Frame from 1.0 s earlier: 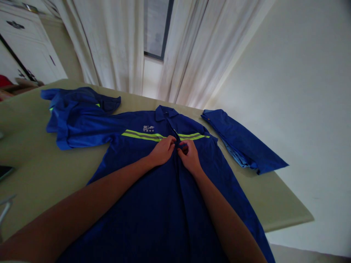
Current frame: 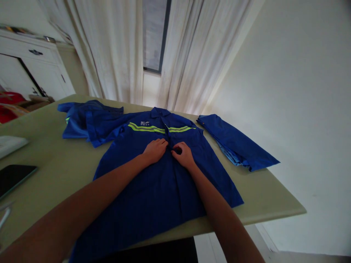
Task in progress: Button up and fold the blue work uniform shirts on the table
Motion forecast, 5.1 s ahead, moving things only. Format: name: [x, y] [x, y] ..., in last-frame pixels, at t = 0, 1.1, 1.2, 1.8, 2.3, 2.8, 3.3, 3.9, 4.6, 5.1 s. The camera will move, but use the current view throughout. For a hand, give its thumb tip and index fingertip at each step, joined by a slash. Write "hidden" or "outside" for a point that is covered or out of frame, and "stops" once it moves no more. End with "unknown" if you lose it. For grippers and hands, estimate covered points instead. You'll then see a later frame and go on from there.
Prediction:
left hand: [166, 148]/[167, 148] [169, 155]/[171, 156] [170, 155]/[171, 156] [170, 155]/[171, 156] [171, 155]/[171, 156] [171, 155]/[173, 155] [172, 155]/[172, 156] [171, 153]/[172, 154] [171, 151]/[170, 149] [171, 152]/[170, 147]

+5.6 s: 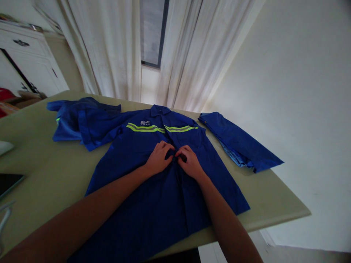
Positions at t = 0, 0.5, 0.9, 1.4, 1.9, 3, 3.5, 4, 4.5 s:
left hand: [171, 156]/[174, 150] [175, 163]/[174, 160] [178, 179]/[177, 175] [183, 186]/[184, 187] [185, 185]/[185, 185] [184, 185]/[184, 181] [182, 183]/[184, 180] [181, 182]/[183, 178] [182, 181]/[182, 176]
right hand: [179, 158]/[176, 156] [185, 189]/[181, 187] [189, 183]/[189, 184] [192, 183]/[189, 184] [189, 185]/[189, 186] [189, 185]/[187, 184] [189, 186]/[186, 185] [189, 188]/[184, 185] [186, 187]/[187, 185]

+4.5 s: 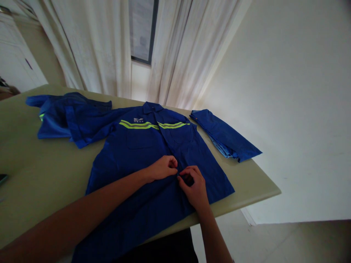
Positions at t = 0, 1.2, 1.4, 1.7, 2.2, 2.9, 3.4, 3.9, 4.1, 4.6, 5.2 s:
blue work shirt with reflective stripes: [161, 151] [161, 151] [161, 151] [160, 151] [160, 169] [154, 167] [154, 164] [150, 165] [154, 164] [155, 163] [152, 164]
left hand: [176, 172]/[176, 167] [176, 174]/[176, 169] [177, 175]/[176, 169] [175, 171]/[175, 167] [160, 196]/[168, 178] [169, 175]/[167, 176] [192, 142]/[192, 140] [197, 151]/[198, 142] [197, 153]/[198, 143] [200, 150]/[198, 140] [197, 151]/[192, 141]
right hand: [180, 177]/[180, 175] [180, 180]/[179, 176] [179, 179]/[179, 178] [182, 173]/[181, 173] [182, 201]/[178, 203] [206, 142]/[206, 142] [206, 146]/[204, 136] [219, 141]/[217, 139] [218, 138]/[214, 133] [226, 140]/[226, 136] [203, 146]/[204, 140]

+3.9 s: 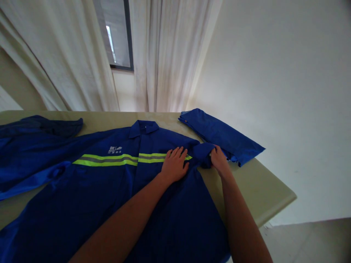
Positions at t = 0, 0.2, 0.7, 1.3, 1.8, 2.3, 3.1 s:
blue work shirt with reflective stripes: [132, 190] [133, 189] [133, 190] [134, 188] [137, 188] [141, 183] [138, 182]
left hand: [188, 161]/[187, 150] [188, 163]/[188, 150] [190, 160]/[188, 148] [188, 161]/[182, 149] [131, 129]/[130, 124] [128, 127]/[126, 124] [130, 123]/[128, 118]
right hand: [212, 145]/[210, 143] [209, 144]/[203, 137] [218, 145]/[217, 139] [194, 153]/[195, 146] [183, 140]/[183, 136] [158, 127]/[161, 122] [147, 129]/[152, 131]

